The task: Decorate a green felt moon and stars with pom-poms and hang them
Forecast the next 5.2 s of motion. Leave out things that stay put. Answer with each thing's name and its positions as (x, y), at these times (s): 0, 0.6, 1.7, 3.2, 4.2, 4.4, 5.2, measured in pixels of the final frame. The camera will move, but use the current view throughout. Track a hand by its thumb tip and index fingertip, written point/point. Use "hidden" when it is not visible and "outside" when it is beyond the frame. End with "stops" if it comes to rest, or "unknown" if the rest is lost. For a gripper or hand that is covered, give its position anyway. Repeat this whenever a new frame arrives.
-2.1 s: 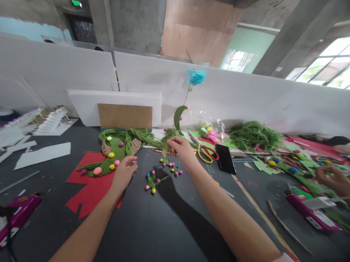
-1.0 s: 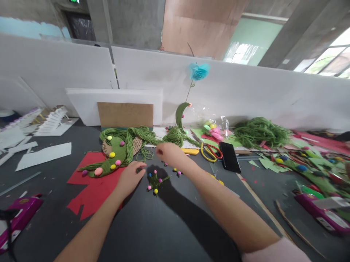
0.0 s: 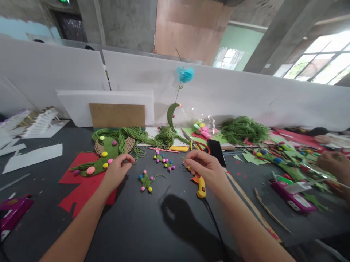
green star with pom-poms: (146, 181) (148, 182) (150, 182) (149, 181) (154, 171) (152, 175) (153, 177)
single green yarn strand: (160, 176) (169, 200) (166, 205) (160, 209) (169, 195) (167, 192) (166, 192)
left hand: (132, 165)/(135, 164) (143, 180)/(150, 178) (152, 180)/(155, 173) (146, 179)/(142, 176) (157, 167)/(153, 163) (154, 170)/(152, 167) (156, 174)/(153, 170)
right hand: (185, 161)/(185, 165) (166, 176)/(162, 176) (159, 183)/(154, 175) (156, 186)/(154, 181) (164, 168)/(161, 162) (162, 172)/(158, 166) (161, 172)/(159, 170)

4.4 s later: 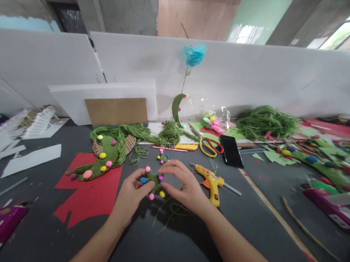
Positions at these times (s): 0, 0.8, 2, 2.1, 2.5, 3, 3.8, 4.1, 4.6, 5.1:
green star with pom-poms: (154, 183) (155, 184) (159, 187) (156, 183) (149, 177) (153, 184) (155, 186) (153, 184) (154, 186) (157, 196)
single green yarn strand: (171, 207) (169, 205) (175, 205) (175, 204) (170, 206) (167, 196) (173, 195) (174, 197) (169, 199) (161, 210)
left hand: (155, 179)/(152, 174) (157, 184)/(154, 178) (162, 183)/(157, 180) (159, 180)/(154, 177) (151, 176)/(146, 171) (153, 183)/(151, 175) (155, 185)/(154, 178) (154, 183)/(152, 175) (158, 185)/(156, 181) (161, 196)/(160, 195)
right hand: (164, 182)/(159, 175) (163, 183)/(160, 180) (167, 171)/(166, 177) (170, 172)/(168, 175) (182, 201)/(177, 200) (172, 181)/(169, 179) (179, 168)/(177, 166) (179, 169)/(177, 169) (169, 178)/(166, 181) (173, 186)/(169, 190)

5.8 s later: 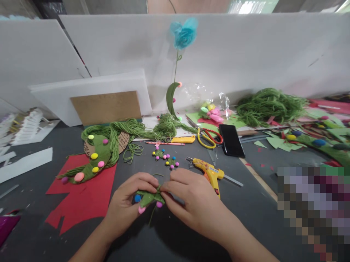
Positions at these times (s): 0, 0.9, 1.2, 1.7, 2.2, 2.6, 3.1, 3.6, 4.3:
green star with pom-poms: (149, 198) (147, 193) (145, 192) (141, 181) (136, 175) (137, 178) (138, 177) (135, 176) (145, 183)
single green yarn strand: (154, 208) (160, 198) (160, 198) (162, 197) (161, 198) (159, 201) (160, 199) (162, 196) (160, 200)
left hand: (154, 196)/(157, 194) (138, 197)/(148, 194) (139, 192)/(146, 190) (146, 178)/(142, 178) (142, 174)/(137, 169) (142, 176)/(140, 170) (143, 175)/(140, 169) (138, 173)/(138, 167) (137, 184)/(146, 181)
right hand: (164, 191)/(162, 197) (157, 188)/(163, 198) (157, 187)/(160, 195) (167, 162)/(162, 162) (162, 140)/(159, 141) (151, 178)/(140, 173) (150, 179)/(148, 180) (161, 167)/(158, 170) (151, 178)/(156, 181)

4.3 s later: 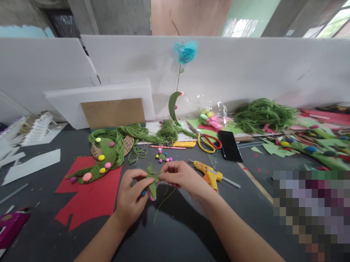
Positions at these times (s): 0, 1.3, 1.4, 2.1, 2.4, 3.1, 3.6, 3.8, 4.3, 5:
green star with pom-poms: (153, 181) (156, 187) (156, 187) (154, 188) (153, 188) (154, 188) (153, 190) (152, 189) (150, 184) (154, 181)
single green yarn strand: (166, 196) (163, 195) (163, 194) (163, 191) (161, 190) (162, 195) (159, 175) (159, 182) (158, 201) (165, 197)
left hand: (145, 182)/(153, 180) (146, 195)/(154, 191) (146, 195)/(154, 190) (148, 194)/(153, 191) (147, 193)/(153, 191) (148, 195)/(153, 194) (147, 196)/(153, 193) (148, 195)/(153, 192) (151, 185)/(150, 183) (157, 181)/(154, 175)
right hand: (158, 177)/(162, 180) (166, 171)/(160, 173) (164, 173)/(159, 176) (163, 177)/(161, 184) (160, 178)/(158, 184) (159, 178)/(157, 183) (157, 185)/(156, 189) (159, 187)/(155, 184) (165, 181)/(162, 183) (164, 172)/(162, 177)

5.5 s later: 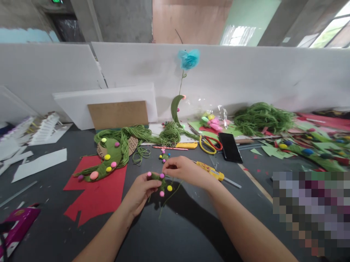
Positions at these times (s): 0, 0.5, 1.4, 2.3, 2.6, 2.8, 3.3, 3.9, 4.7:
green star with pom-poms: (159, 183) (157, 181) (157, 182) (155, 176) (157, 177) (157, 177) (146, 168) (148, 169) (161, 178)
yellow hot glue gun: (212, 172) (212, 172) (212, 172) hidden hidden hidden hidden (210, 176) (202, 156)
single green yarn strand: (171, 194) (172, 195) (171, 197) (171, 197) (172, 196) (172, 196) (170, 184) (169, 189) (178, 194)
left hand: (163, 182)/(162, 179) (161, 180)/(159, 179) (160, 181)/(157, 182) (152, 180)/(158, 176) (152, 181)/(161, 177) (151, 180)/(160, 176) (145, 170)/(150, 166) (151, 168)/(152, 167) (157, 182)/(166, 177)
right hand: (166, 171)/(164, 176) (168, 171)/(165, 174) (165, 174)/(163, 176) (164, 181)/(167, 186) (165, 178)/(168, 184) (167, 179)/(170, 185) (177, 167)/(175, 170) (210, 177)/(217, 183) (191, 163)/(188, 165)

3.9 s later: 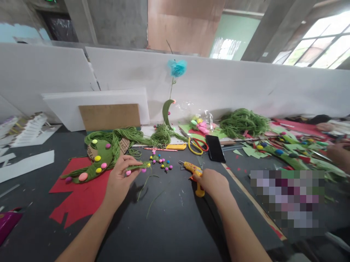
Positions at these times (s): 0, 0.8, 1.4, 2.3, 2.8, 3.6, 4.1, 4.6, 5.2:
green star with pom-poms: (137, 167) (149, 175) (151, 182) (144, 180) (145, 182) (146, 186) (146, 183) (154, 187) (150, 183)
yellow hot glue gun: (196, 174) (183, 154) (174, 167) (178, 167) (179, 176) (182, 181) (183, 192) (173, 170) (184, 175)
single green yarn strand: (156, 186) (164, 189) (158, 193) (159, 173) (158, 173) (159, 170) (157, 171) (158, 171) (162, 189)
left hand: (140, 167)/(141, 165) (145, 179)/(153, 175) (146, 185)/(154, 182) (142, 181)/(147, 179) (142, 180)/(147, 182) (143, 185)/(145, 186) (144, 181)/(149, 181) (157, 187)/(157, 183) (144, 186)/(152, 184)
right hand: (196, 175)/(202, 180) (176, 161)/(174, 163) (165, 176)/(166, 170) (165, 176)/(167, 177) (167, 181)/(166, 182) (167, 192)/(167, 183) (163, 194)/(164, 190) (162, 179)/(164, 178) (171, 184)/(173, 182)

